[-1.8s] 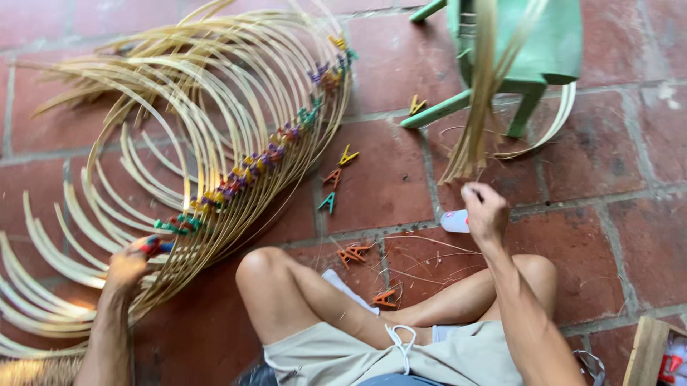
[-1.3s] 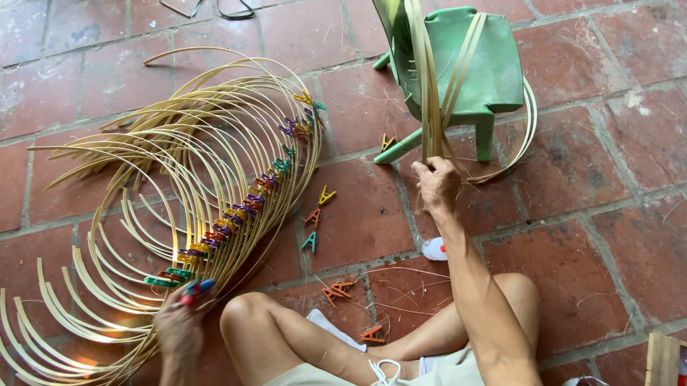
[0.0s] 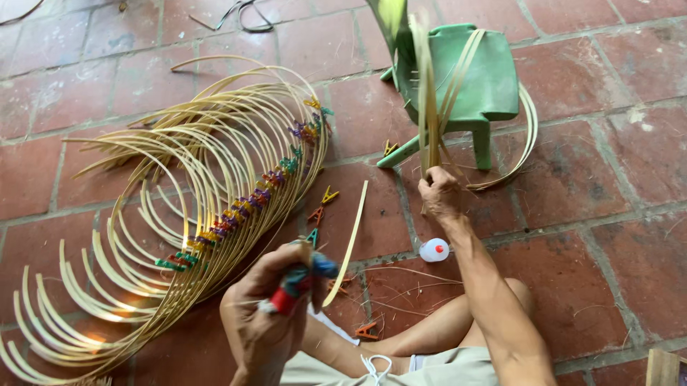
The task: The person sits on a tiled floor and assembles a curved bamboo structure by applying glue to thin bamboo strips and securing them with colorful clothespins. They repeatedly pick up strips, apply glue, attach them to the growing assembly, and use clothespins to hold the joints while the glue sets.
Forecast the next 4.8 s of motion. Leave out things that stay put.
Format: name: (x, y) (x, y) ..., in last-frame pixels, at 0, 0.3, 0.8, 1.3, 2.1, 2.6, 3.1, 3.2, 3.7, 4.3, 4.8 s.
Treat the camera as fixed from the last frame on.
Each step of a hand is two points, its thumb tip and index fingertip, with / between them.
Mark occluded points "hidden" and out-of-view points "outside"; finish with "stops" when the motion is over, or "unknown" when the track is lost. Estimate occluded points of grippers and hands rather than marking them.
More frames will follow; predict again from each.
white glue bottle with red cap: (434, 251) (434, 251) (434, 251) (434, 251) (434, 251) (434, 251) (432, 249) (430, 248) (447, 292) (419, 313) (419, 314)
curved bamboo strip: (350, 247) (330, 245) (312, 277) (320, 274) (336, 329) (343, 317) (335, 334) (328, 341) (326, 316) (313, 322) (314, 323)
curved bamboo strip: (429, 96) (438, 134) (312, 170) (331, 175) (347, 202) (354, 195) (342, 199) (334, 196) (361, 211) (363, 203) (367, 204)
left hand: (293, 284)/(298, 250) (326, 304)/(330, 278) (313, 310)/(310, 282) (317, 307)/(316, 282) (348, 343)/(345, 304) (358, 334)/(357, 294) (344, 349)/(343, 308) (341, 351)/(338, 308) (362, 354)/(361, 307) (367, 351)/(366, 303) (374, 352)/(371, 305)
right hand: (420, 175)/(425, 177) (403, 207)/(401, 196) (317, 250)/(317, 244) (324, 256)/(322, 246) (357, 313)/(351, 281) (368, 296)/(365, 269) (423, 264)/(451, 243) (420, 251)/(446, 231) (446, 314)/(463, 271) (453, 337)/(421, 290) (465, 337)/(425, 300)

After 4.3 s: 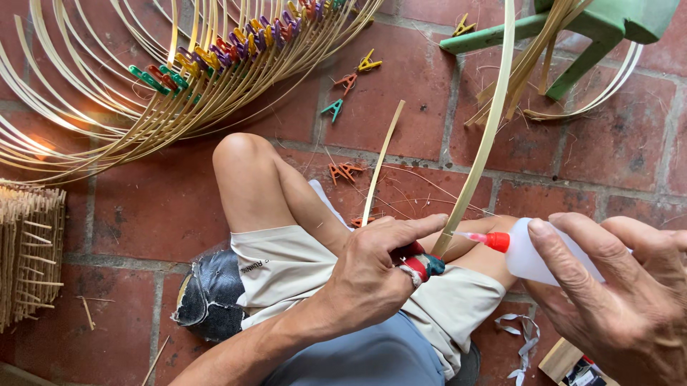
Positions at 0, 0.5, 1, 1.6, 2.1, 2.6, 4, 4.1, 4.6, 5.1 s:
white glue bottle with red cap: (542, 252) (559, 257) (557, 254) (484, 161) (475, 160) stops
orange clothespin: (352, 168) (352, 168) (352, 168) (352, 168) (350, 165) (435, 233) (448, 274) (455, 280) (480, 321) (458, 314)
orange clothespin: (338, 173) (338, 173) (338, 173) (338, 173) (338, 173) (338, 173) (384, 183) (429, 198) (443, 280) (397, 259)
curved bamboo strip: (367, 214) (368, 215) (370, 214) (369, 210) (357, 225) (371, 219) (360, 229) (365, 233) (375, 252) (366, 246)
curved bamboo strip: (501, 86) (508, 88) (504, 89) (502, 38) (517, 59) (482, 69) (506, 65) (505, 78) (564, 100) (543, 87)
left hand: (429, 264)/(444, 214) (438, 267)/(449, 218) (434, 269)/(446, 221) (410, 266)/(428, 222) (395, 287)/(419, 250) (396, 274)/(415, 236) (407, 289)/(403, 270) (409, 290)/(404, 272) (419, 318)/(417, 293) (399, 304)/(400, 284)
right hand: (532, 278)/(536, 223) (559, 285)/(540, 236) (543, 281)/(531, 231) (468, 159)/(496, 150) (355, 180)/(354, 162) (446, 250)/(435, 227) (391, 189)/(388, 175) (426, 210)/(430, 188) (419, 275)/(415, 255) (424, 322)/(402, 188)

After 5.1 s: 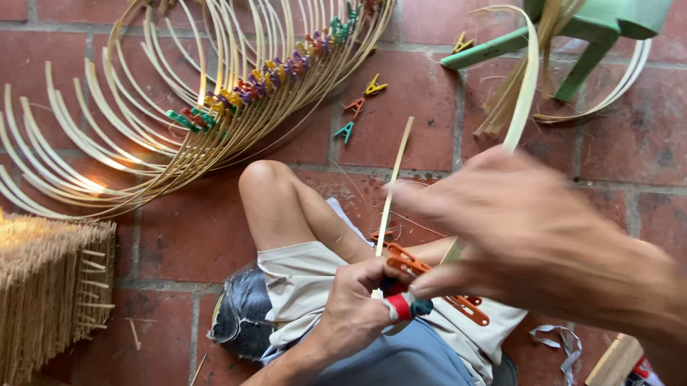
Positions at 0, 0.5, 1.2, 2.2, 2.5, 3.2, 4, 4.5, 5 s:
orange clothespin: (466, 309) (273, 172) hidden hidden hidden hidden hidden hidden hidden
orange clothespin: (408, 262) (268, 131) hidden hidden hidden (233, 82) stops
curved bamboo strip: (379, 252) (334, 246) hidden hidden hidden hidden hidden hidden hidden
curved bamboo strip: (528, 91) (367, 0) hidden hidden hidden hidden hidden hidden hidden
curved bamboo strip: hidden hidden hidden hidden hidden hidden outside (301, 108) (442, 161)
bundle of clipped bamboo strips: (228, 96) (228, 96) (228, 96) (246, 73) (251, 59) (259, 57) stops
left hand: (414, 306)/(413, 287) (286, 188)/(293, 173) unknown
right hand: (423, 307)/(395, 190) (468, 213)/(464, 209) (453, 222)/(453, 217) (288, 127)/(288, 125) (284, 96)/(283, 95) (471, 99)/(474, 100) (525, 90)/(533, 89) (397, 210)/(399, 207) (505, 94)/(508, 91)

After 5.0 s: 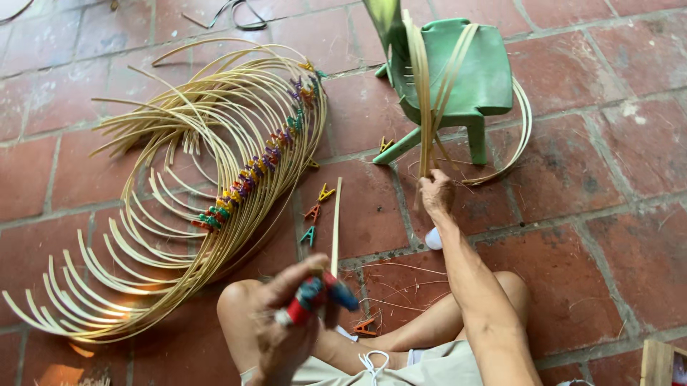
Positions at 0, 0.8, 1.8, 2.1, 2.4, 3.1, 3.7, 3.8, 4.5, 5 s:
white glue bottle with red cap: (434, 239) (434, 239) (434, 239) (434, 239) (434, 239) (434, 239) (434, 239) (434, 239) (446, 246) (457, 292)
curved bamboo strip: (335, 252) (299, 273) (308, 283) (306, 276) (322, 306) (343, 343) (332, 297) (344, 367) (341, 300) (334, 300)
curved bamboo strip: (425, 96) (296, 159) (312, 159) (317, 154) (308, 182) (299, 191) (324, 184) (322, 191) (329, 157) (351, 145)
left hand: (313, 292)/(321, 266) (309, 320)/(303, 295) (305, 312)/(303, 292) (313, 312)/(308, 291) (328, 323)/(321, 294) (343, 328)/(332, 290) (343, 342)/(342, 310) (344, 351)/(342, 317) (357, 356)/(352, 317) (362, 353)/(360, 314)
right hand: (421, 173)/(423, 170) (309, 213)/(309, 207) (309, 265)/(307, 235) (312, 291)/(312, 231) (328, 301)/(317, 236) (366, 295)/(364, 280) (403, 313)/(398, 294) (429, 276)/(437, 259) (437, 252)/(457, 225) (443, 315)/(469, 258)

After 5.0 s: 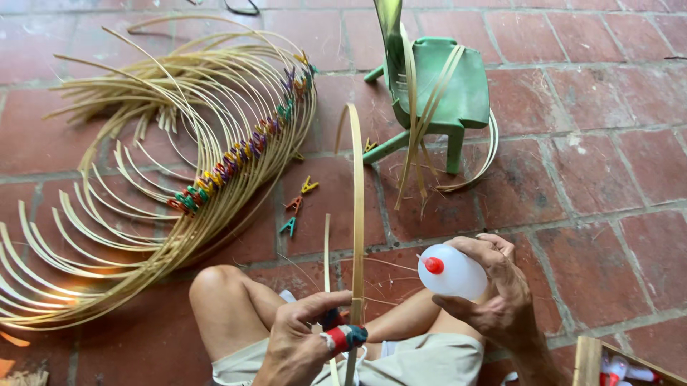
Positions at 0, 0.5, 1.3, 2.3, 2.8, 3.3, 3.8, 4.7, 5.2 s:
white glue bottle with red cap: (453, 272) (428, 282) (430, 281) (420, 236) (395, 237) stops
orange clothespin: (337, 314) (337, 314) (337, 314) (337, 314) (337, 314) (350, 314) (375, 314) (377, 322) (358, 300)
teal clothespin: (289, 226) (289, 226) (289, 226) (289, 226) (289, 226) (289, 226) (289, 226) (289, 226) (304, 230)
curved bamboo strip: (327, 284) (328, 352) (326, 368) (323, 359) (330, 333) (316, 362) (311, 330) (291, 304) (289, 287)
curved bamboo strip: (356, 139) (351, 158) (358, 156) (321, 169) (307, 194) (334, 161) (368, 158) (384, 141) (339, 143)
left hand: (353, 333)/(350, 298) (359, 325)/(356, 285) (367, 324)/(365, 280) (324, 330)/(322, 288) (313, 344)/(306, 302) (336, 332)/(337, 294) (352, 342)/(359, 306) (351, 347)/(358, 317) (337, 330)/(337, 310)
right hand: (433, 296)/(461, 245) (421, 305)/(427, 258) (439, 316)/(413, 263) (416, 250)/(429, 214) (376, 298)/(380, 289) (349, 303)/(348, 290) (396, 322)/(386, 303) (338, 230)/(333, 221) (303, 232)/(305, 229)

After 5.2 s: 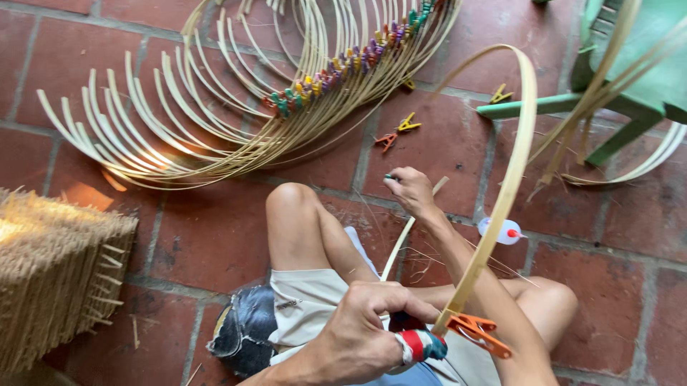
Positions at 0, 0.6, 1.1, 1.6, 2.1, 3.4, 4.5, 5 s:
orange clothespin: (478, 333) (473, 353) (468, 371) hidden hidden (278, 122) stops
teal clothespin: (391, 178) (457, 384) (395, 322) (292, 164) (256, 110) (268, 130) stops
curved bamboo strip: (386, 270) (399, 321) (413, 295) (6, 32) (174, 168) hidden hidden hidden
curved bamboo strip: (527, 113) (647, 166) (562, 140) (355, 37) (293, 7) hidden hidden hidden
curved bamboo strip: hidden hidden hidden hidden hidden hidden (382, 300) (373, 263)
left hand: (435, 349)/(440, 324) outside (398, 370)/(409, 345) outside (251, 122)/(249, 122) (373, 241)/(368, 241) (213, 34)/(250, 9) (237, 193)/(250, 167)
right hand: (389, 180)/(391, 177) outside/(438, 364) (567, 343)/(563, 265) (541, 287)/(551, 283) (517, 280)/(522, 274) (492, 209)/(495, 204) (457, 267)/(461, 255) (559, 137)/(570, 135)

